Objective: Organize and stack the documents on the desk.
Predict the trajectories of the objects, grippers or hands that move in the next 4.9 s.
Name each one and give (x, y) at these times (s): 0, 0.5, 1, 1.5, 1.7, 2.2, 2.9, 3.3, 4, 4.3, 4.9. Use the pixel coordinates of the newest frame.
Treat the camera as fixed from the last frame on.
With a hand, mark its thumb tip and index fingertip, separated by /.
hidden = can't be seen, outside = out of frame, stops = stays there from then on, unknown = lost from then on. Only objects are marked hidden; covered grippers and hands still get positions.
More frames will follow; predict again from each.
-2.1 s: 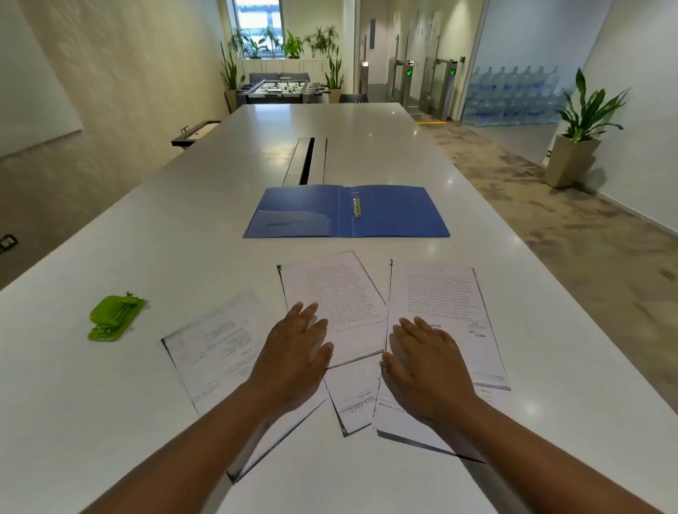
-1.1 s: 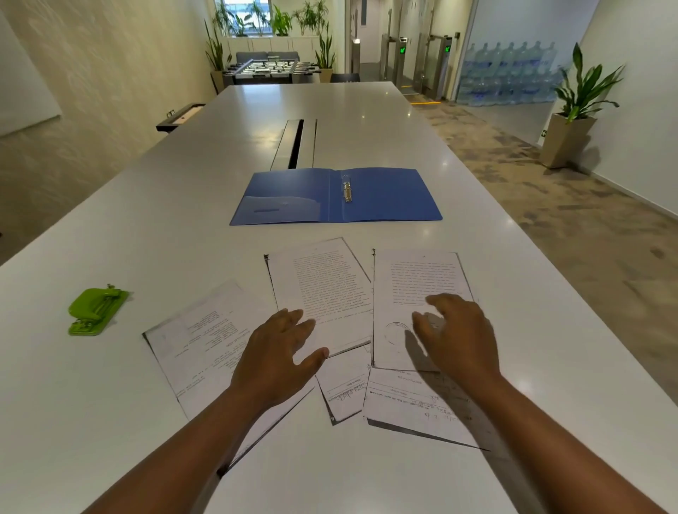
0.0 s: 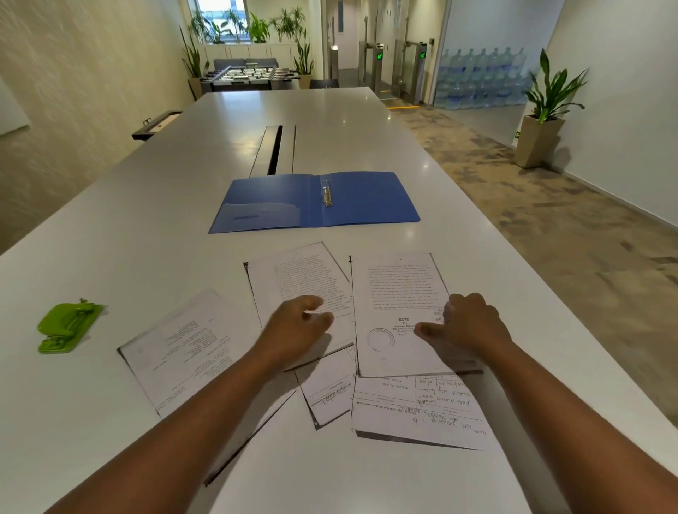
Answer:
typed sheet with round stamp: (407, 313) (412, 309) (402, 289) (315, 278) (296, 299) (298, 310) (296, 306) (292, 300) (302, 283) (295, 267) hidden
typed sheet with dense text: (302, 300) (302, 300) (302, 300) (302, 300) (302, 300) (302, 300) (331, 263) (337, 252) (349, 231) (279, 197) (300, 220)
left hand: (335, 314)/(327, 303) (360, 304)/(356, 309) (361, 292)/(355, 306) (285, 287)/(280, 281) (265, 302)/(259, 290) (279, 319)/(266, 306) (286, 319)/(265, 304) (286, 319)/(264, 304) (278, 285)/(245, 261) (329, 225)/(305, 213) (287, 223)/(280, 207)
right hand: (412, 325)/(446, 314) (381, 336)/(403, 307) (399, 311)/(420, 292) (373, 287)/(369, 273) (365, 294)/(357, 286) (329, 304)/(357, 289) (325, 297)/(344, 281) (312, 295)/(329, 275) (355, 264)/(349, 265) (330, 249)/(328, 262) (327, 245)/(342, 217)

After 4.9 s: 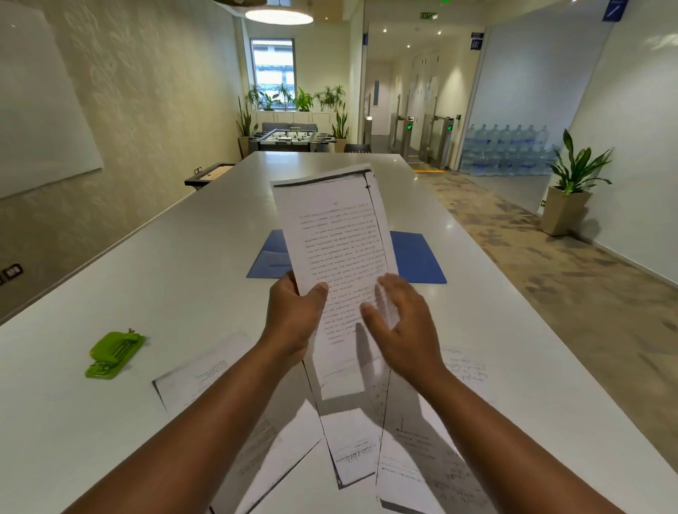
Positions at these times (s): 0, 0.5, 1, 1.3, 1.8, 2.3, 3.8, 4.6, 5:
typed sheet with dense text: (339, 278) (353, 279) (362, 281) (362, 300) (366, 296) (370, 305) (454, 386) (456, 387) (460, 365)
form sheet with dense handwriting: (434, 437) (434, 437) (434, 437) (434, 437) (434, 437) (434, 437) (434, 437) (473, 484) (409, 367)
left hand: (327, 280)/(323, 265) (335, 294)/(328, 269) (309, 270)/(314, 257) (317, 293)/(320, 281) (325, 299)/(326, 286) (335, 307)/(335, 298) (403, 396)/(391, 360) (404, 366)/(402, 352) (351, 289)/(355, 289)
right hand: (363, 303)/(377, 277) (397, 295)/(408, 280) (404, 283)/(401, 270) (396, 306)/(390, 296) (398, 319)/(395, 305) (407, 310)/(403, 306) (497, 391)/(493, 398) (502, 399)/(497, 402) (499, 372)/(497, 364)

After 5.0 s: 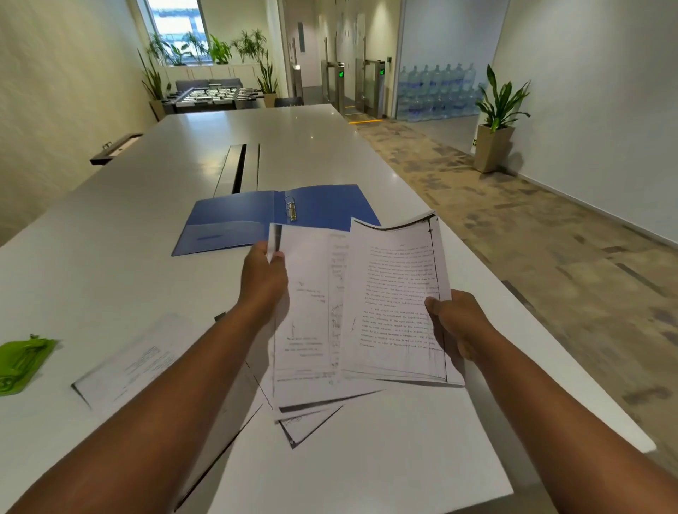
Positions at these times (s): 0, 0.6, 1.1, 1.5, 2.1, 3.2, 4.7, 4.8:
typed sheet with dense text: (397, 303) (381, 280) (373, 270) hidden hidden hidden hidden hidden
form sheet with dense handwriting: (323, 313) (275, 285) (297, 298) (303, 301) (301, 260) (309, 292) (313, 343) (314, 343)
form sheet with sparse handwriting and black corner: (302, 421) (302, 421) (302, 421) (302, 421) (302, 421) (302, 421) (246, 345) (248, 350)
left hand: (277, 248)/(281, 248) (231, 211)/(234, 211) (249, 245)/(247, 248) (252, 245)/(252, 252) (259, 229)/(261, 228) (272, 302)/(274, 288) (258, 344)/(233, 310) (259, 341)/(233, 300)
right hand: (429, 302)/(428, 296) (408, 276)/(405, 271) (364, 272)/(350, 277) (347, 271)/(334, 277) (343, 280)/(340, 266) (345, 277)/(347, 276) (343, 327)/(346, 331) (343, 327)/(345, 330)

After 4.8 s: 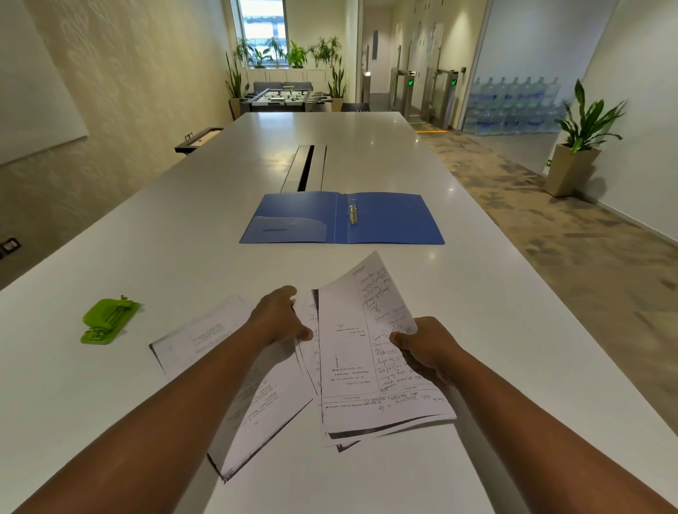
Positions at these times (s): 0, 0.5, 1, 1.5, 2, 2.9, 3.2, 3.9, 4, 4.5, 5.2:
form sheet with dense handwriting: (373, 350) (376, 341) (384, 329) (409, 290) (418, 286) (419, 268) (405, 298) (392, 331) (397, 336) (392, 373) (403, 376)
form sheet with sparse handwriting and black corner: (309, 344) (314, 346) (317, 312) (312, 267) (316, 269) (341, 278) (334, 246) (404, 251) (405, 248) (379, 283) (371, 295)
left hand: (313, 337)/(292, 293) (312, 320)/(311, 313) (284, 261)/(288, 267) (275, 195)/(280, 198) (272, 188)/(275, 192) (266, 258)/(277, 241) (274, 260)/(266, 246) (378, 315)/(360, 277) (375, 305)/(375, 292) (335, 247)/(322, 255) (330, 248)/(317, 258)
right hand: (396, 338)/(398, 342) (397, 334)/(397, 336) (407, 321)/(405, 318) (437, 285)/(438, 282) (429, 278)/(428, 277) (424, 278)/(411, 276) (434, 274)/(421, 271) (405, 282)/(414, 276) (408, 285)/(420, 273) (397, 304)/(403, 284) (396, 307)/(402, 287)

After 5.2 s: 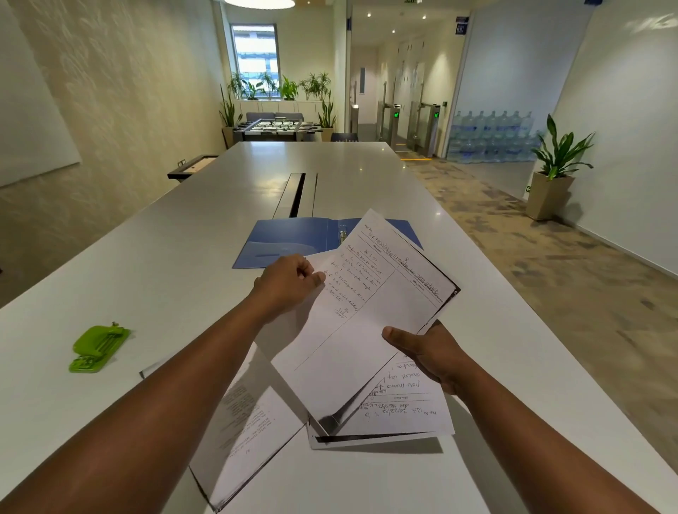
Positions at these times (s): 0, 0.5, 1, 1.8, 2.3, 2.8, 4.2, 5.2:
typed sheet with round stamp: hidden hidden hidden hidden hidden hidden (446, 305) (397, 273)
typed sheet with dense text: hidden hidden hidden hidden hidden hidden (387, 324) (428, 405)
form sheet with dense handwriting: (394, 397) (404, 319) (403, 305) (410, 297) (408, 315) (387, 321) (313, 317) (361, 351)
form sheet with sparse handwriting and black corner: (362, 318) (324, 301) (294, 297) (297, 317) (309, 351) (312, 397) stops
left hand: (323, 273)/(310, 283) (280, 273)/(279, 270) (254, 280)/(253, 273) (264, 310)/(263, 303) (290, 342)/(264, 312) (334, 294)/(327, 295) (275, 264)/(287, 256) (373, 304)/(394, 292)
right hand: (386, 330)/(391, 310) (412, 309)/(409, 300) (427, 296)/(423, 289) (435, 299)/(428, 287) (431, 309)/(426, 302) (415, 309)/(407, 301) (432, 314)/(427, 306) (401, 312)/(401, 312)

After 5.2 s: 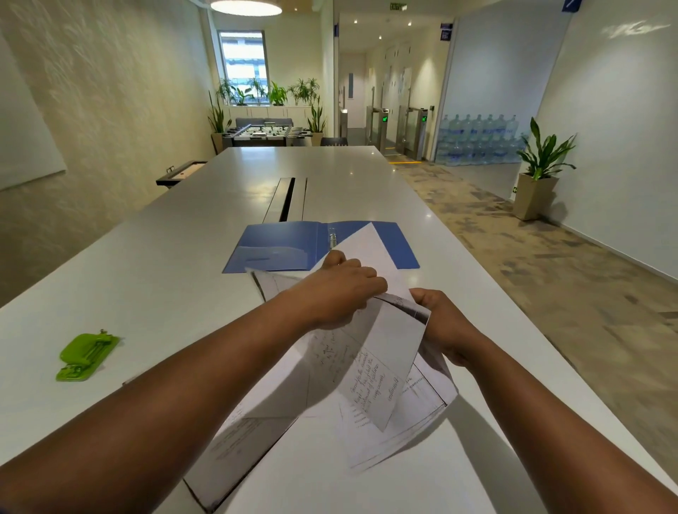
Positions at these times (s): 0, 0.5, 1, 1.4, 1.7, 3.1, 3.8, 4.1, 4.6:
typed sheet with round stamp: (378, 270) (389, 275) (423, 359) (447, 300) (450, 325) (422, 386) stops
typed sheet with dense text: (415, 401) (426, 401) (390, 310) (377, 262) (369, 251) (409, 207) (389, 307) (377, 295) (398, 326)
form sheet with dense handwriting: (350, 350) (355, 353) (290, 308) (279, 289) (277, 288) (331, 276) (318, 276) (300, 278) (314, 318)
left hand: (361, 303)/(381, 291) (349, 292)/(362, 293) (305, 255)/(315, 266) (284, 236)/(297, 237) (280, 239)/(294, 234) (303, 226)/(300, 219) (300, 225)/(313, 224) (337, 280)/(347, 287) (345, 328)/(355, 317)
right hand: (387, 310)/(388, 310) (407, 296)/(400, 294) (464, 350)/(459, 342) (484, 289)/(472, 275) (431, 338)/(420, 336) (396, 286)/(388, 282) (425, 297)/(413, 298) (401, 301)/(390, 301) (433, 320)/(423, 319)

